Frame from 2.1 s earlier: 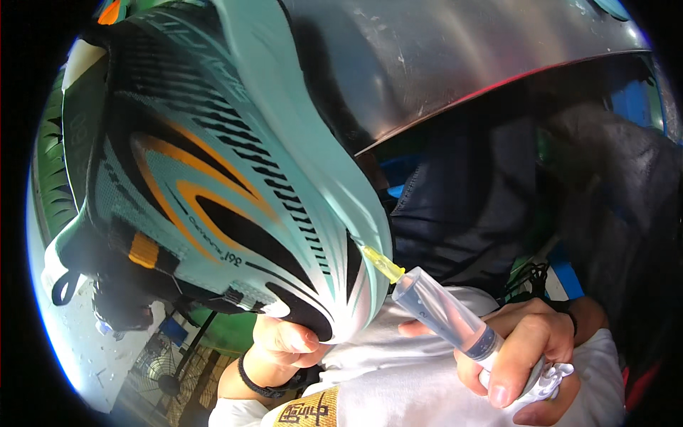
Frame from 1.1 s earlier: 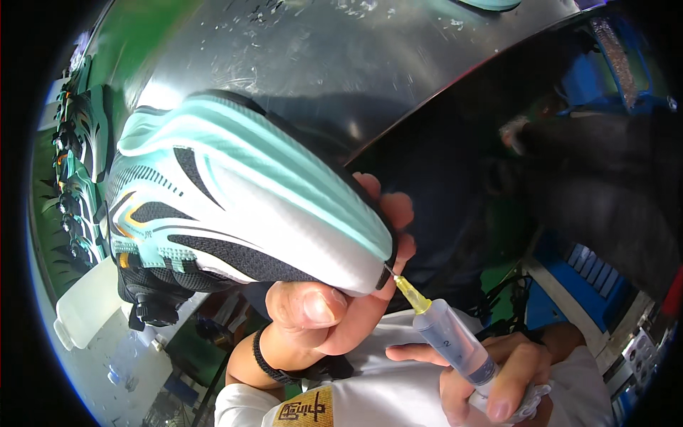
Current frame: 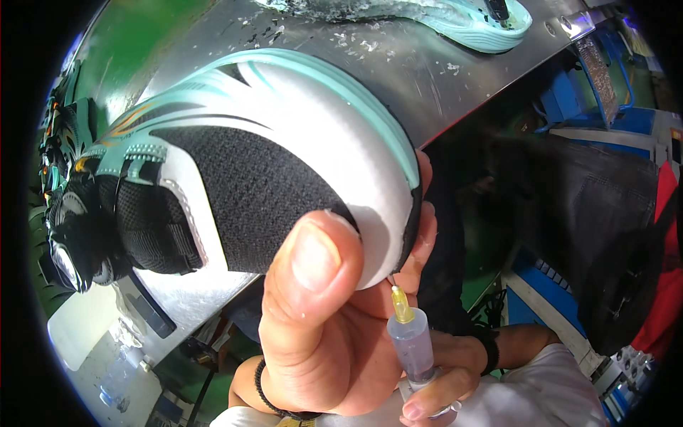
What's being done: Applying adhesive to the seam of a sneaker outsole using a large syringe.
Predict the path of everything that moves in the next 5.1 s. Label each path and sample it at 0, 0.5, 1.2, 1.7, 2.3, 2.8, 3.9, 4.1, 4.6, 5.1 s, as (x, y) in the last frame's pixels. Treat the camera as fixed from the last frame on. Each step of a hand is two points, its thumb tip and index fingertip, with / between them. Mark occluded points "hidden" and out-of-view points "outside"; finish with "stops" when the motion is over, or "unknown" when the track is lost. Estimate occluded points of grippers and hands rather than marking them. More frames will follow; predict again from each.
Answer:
large syringe with yellow needle: (415, 354) (479, 326) (268, 213) (225, 192) (473, 203) (455, 168) (534, 374) outside outside outside
mint and black sneaker: (235, 181) (221, 210) (199, 274) (183, 272) (61, 98) (61, 98) (61, 98) (61, 98) (61, 98) hidden
left hand: (216, 242)/(344, 133) (271, 348)/(329, 228) (301, 412)/(332, 325) (286, 416)/(312, 322) (114, 29)/(144, 17) outside unknown
right hand: (400, 410)/(405, 413) outside/(461, 409) (296, 387)/(283, 229) (275, 384)/(240, 173) (411, 383)/(444, 263) (432, 318)/(442, 233) outside unknown

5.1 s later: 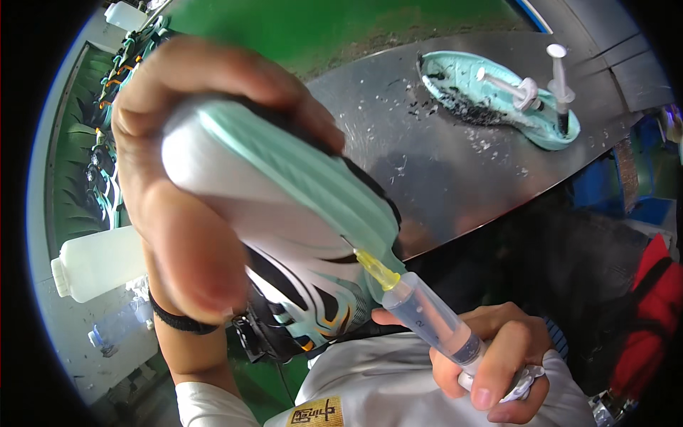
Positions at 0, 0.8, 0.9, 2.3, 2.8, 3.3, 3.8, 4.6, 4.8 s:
large syringe with yellow needle: (438, 323) (411, 303) (412, 305) (426, 313) (423, 315) (429, 319) (431, 332) (478, 318) (438, 314)
mint and black sneaker: (293, 230) (285, 216) (287, 213) (234, 310) (232, 303) (244, 300) (272, 259) (341, 220) (327, 211)
left hand: (190, 355)/(271, 95) (131, 116)/(231, 68) (140, 108)/(236, 69) (177, 296)/(199, 271) (195, 328)/(207, 303) (263, 375)/(268, 345) (313, 375)/(335, 334) (381, 304)/(396, 258) (363, 271)/(388, 225)
right hand: (482, 424)/(488, 396) (467, 382)/(454, 346) (467, 381)/(452, 346) (485, 349)/(469, 330) (476, 352)/(462, 335) (480, 359)/(465, 341) (484, 383)/(469, 359) (527, 371)/(512, 344) (476, 378)/(464, 342)

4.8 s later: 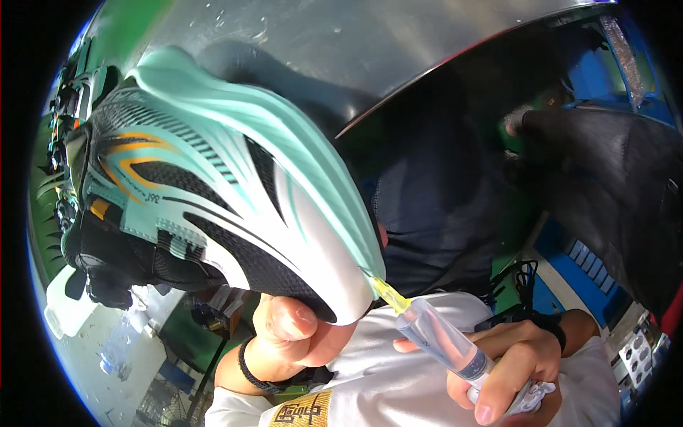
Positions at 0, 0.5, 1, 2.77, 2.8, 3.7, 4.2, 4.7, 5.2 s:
large syringe with yellow needle: (448, 344) (433, 323) (430, 320) (189, 108) (208, 86) (349, 10) (350, 26) (364, 28) hidden
mint and black sneaker: (224, 192) (223, 168) (235, 149) (216, 194) (218, 192) (90, 51) stops
mint and black sneaker: hidden hidden hidden hidden hidden hidden (152, 29) (203, 80) hidden
left hand: (276, 321)/(321, 189) (236, 278)/(299, 103) (244, 185)/(337, 54) (270, 357)/(308, 268) (268, 352)/(306, 263) unknown
right hand: outside/(493, 419) outside (426, 409)/(424, 395) (213, 272)/(212, 81) (231, 267)/(205, 91) (347, 145)/(320, 10) (333, 125)/(303, 41) (354, 127)/(321, 39) unknown

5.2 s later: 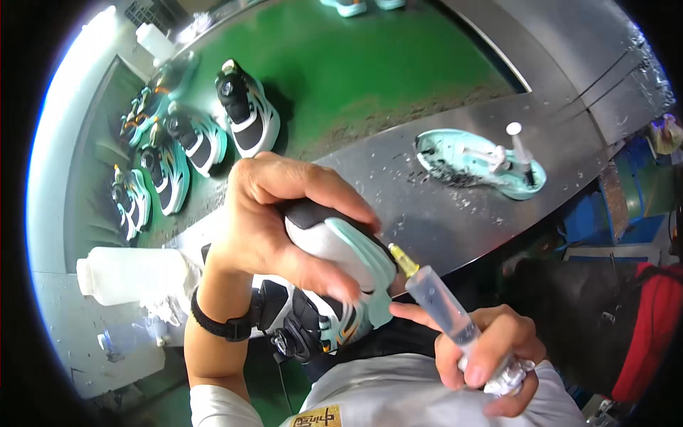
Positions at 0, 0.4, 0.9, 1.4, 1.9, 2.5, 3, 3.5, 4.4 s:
large syringe with yellow needle: (450, 315) (450, 331) (432, 332) (407, 309) (409, 325) (441, 336) (421, 339) (418, 349) (431, 361)
mint and black sneaker: (331, 278) (358, 280) (347, 263) (331, 243) (328, 258) (297, 312) (272, 330) (269, 330) (311, 291)
left hand: (344, 317)/(359, 216) (376, 344)/(396, 241) (342, 345)/(371, 227) (251, 211)/(307, 161) (236, 175)/(290, 149) (206, 205)/(220, 178) (222, 296)/(227, 270) (249, 360)/(247, 337) (324, 388)/(339, 353)
right hand: (488, 411)/(473, 373) (481, 425)/(477, 393) (457, 406)/(459, 381) (440, 375)/(432, 342) (449, 378)/(435, 348) (483, 371)/(475, 341) (476, 379)/(463, 354) (464, 385)/(452, 367) (482, 397)/(464, 378)

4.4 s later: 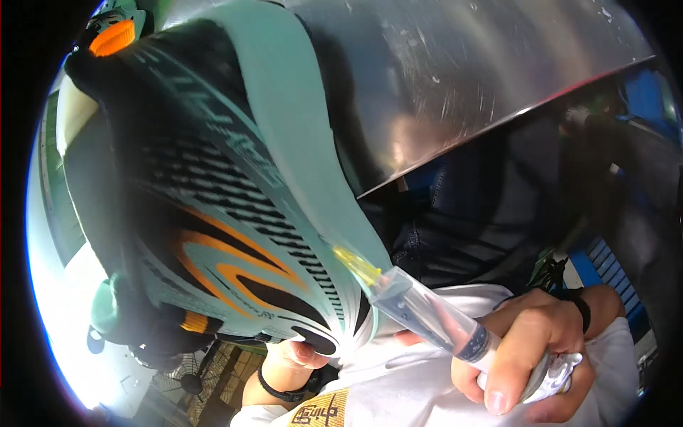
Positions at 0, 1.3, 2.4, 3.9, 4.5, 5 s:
large syringe with yellow needle: (438, 318) (522, 330) (495, 308) (462, 60) (548, 20) (526, 17)
mint and black sneaker: (224, 192) (328, 155) (338, 81) (291, 158) hidden hidden
left hand: (273, 347)/(302, 276) (451, 323)/(495, 146) (459, 125)/(536, 46) (336, 337)/(404, 258) outside unknown
right hand: (525, 424)/(497, 398) (529, 421)/(534, 392) (462, 382)/(470, 360) (419, 273)/(453, 55) (529, 177)/(534, 38) (536, 169)/(521, 34)

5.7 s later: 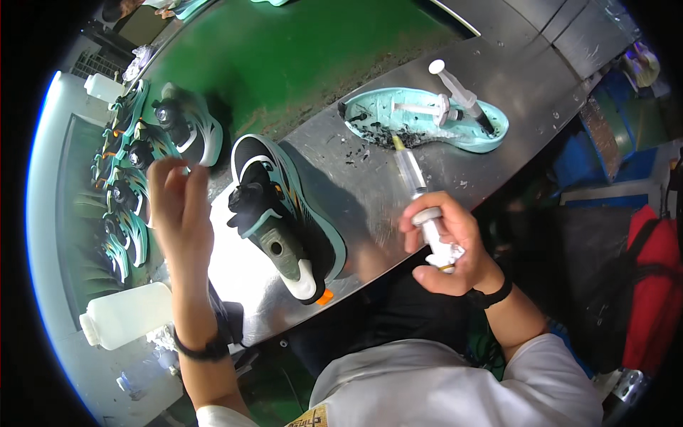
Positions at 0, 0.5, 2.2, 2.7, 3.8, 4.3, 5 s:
large syringe with yellow needle: (419, 192) (463, 192) (350, 303) (360, 317) (395, 304) (390, 305) (396, 316)
mint and black sneaker: (286, 219) (286, 232) (257, 257) (262, 262) (263, 325) (263, 333) (259, 335)
left hand: (196, 169)/(190, 163) (240, 134)/(246, 132) (180, 263)/(214, 186) (163, 200)/(193, 153) (188, 269)/(186, 249) (230, 314)/(218, 295) (271, 356)/(258, 329)
right hand: (421, 272)/(411, 215) (473, 266)/(461, 203) (396, 373)/(377, 341) (407, 375)/(383, 346) (467, 340)/(435, 303) (457, 335)/(432, 312) (449, 343)/(427, 322)

